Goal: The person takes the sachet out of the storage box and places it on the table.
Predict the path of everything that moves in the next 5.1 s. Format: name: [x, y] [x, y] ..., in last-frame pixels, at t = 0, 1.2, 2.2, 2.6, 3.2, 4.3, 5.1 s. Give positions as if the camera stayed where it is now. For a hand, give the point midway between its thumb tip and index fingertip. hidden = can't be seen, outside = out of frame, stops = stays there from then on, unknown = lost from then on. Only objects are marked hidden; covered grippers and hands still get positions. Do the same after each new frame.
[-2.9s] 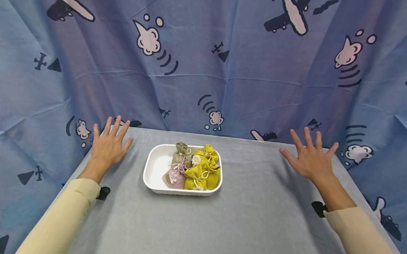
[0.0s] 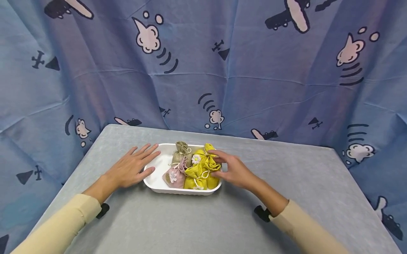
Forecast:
yellow sachet: [212, 176] [211, 175] [224, 158] [237, 156] [243, 161] [241, 156] [241, 156]
right hand: [215, 164] [212, 164] [229, 148] [243, 146] [250, 150] [221, 155] [205, 166]

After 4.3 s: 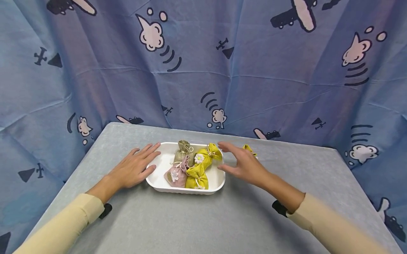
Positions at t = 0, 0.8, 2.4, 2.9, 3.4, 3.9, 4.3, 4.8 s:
yellow sachet: [197, 178] [197, 178] [198, 177] [203, 169] [212, 160] [221, 152] [227, 152] [233, 151]
right hand: [225, 155] [209, 166] [203, 168] [208, 159] [216, 148] [229, 140] [235, 139] [241, 138]

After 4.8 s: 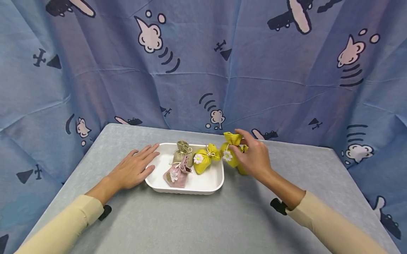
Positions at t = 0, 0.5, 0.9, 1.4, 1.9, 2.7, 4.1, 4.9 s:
right hand: [239, 139] [239, 141] [238, 145] [237, 145] [220, 151] [216, 150] [208, 151] [207, 154]

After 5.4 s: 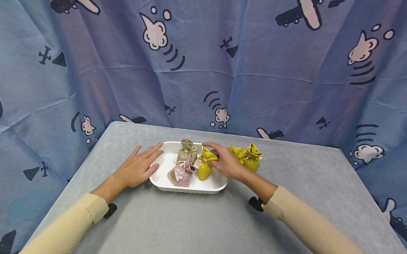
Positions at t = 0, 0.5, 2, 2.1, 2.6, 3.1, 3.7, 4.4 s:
yellow sachet: [205, 164] [210, 161] [243, 166] [244, 169] [242, 177] [241, 182] [240, 184] [237, 191]
right hand: [212, 154] [215, 149] [251, 152] [251, 155] [247, 164] [246, 168] [243, 172] [234, 165]

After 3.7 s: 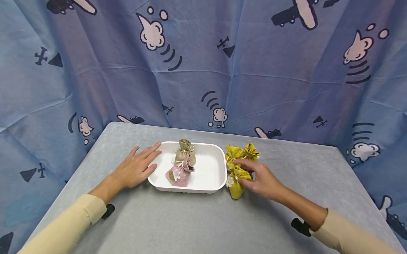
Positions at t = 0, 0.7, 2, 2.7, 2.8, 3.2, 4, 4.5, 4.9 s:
pink sachet: [181, 172] [181, 172] [181, 172] [181, 172] [181, 172] [178, 173] [178, 173] [183, 170] [191, 163]
right hand: [241, 171] [231, 165] [197, 162] [191, 163] [190, 164] [185, 163] [184, 162] [189, 154] [196, 147]

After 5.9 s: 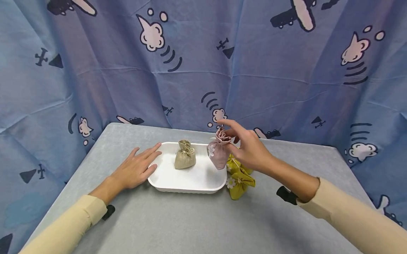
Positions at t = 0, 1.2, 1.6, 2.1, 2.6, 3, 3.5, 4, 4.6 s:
pink sachet: [219, 150] [265, 155] [267, 161] [270, 168] [267, 174] [262, 178] stops
right hand: [227, 134] [274, 135] [278, 141] [282, 149] [276, 158] [269, 164] [266, 168] [264, 158] [243, 142]

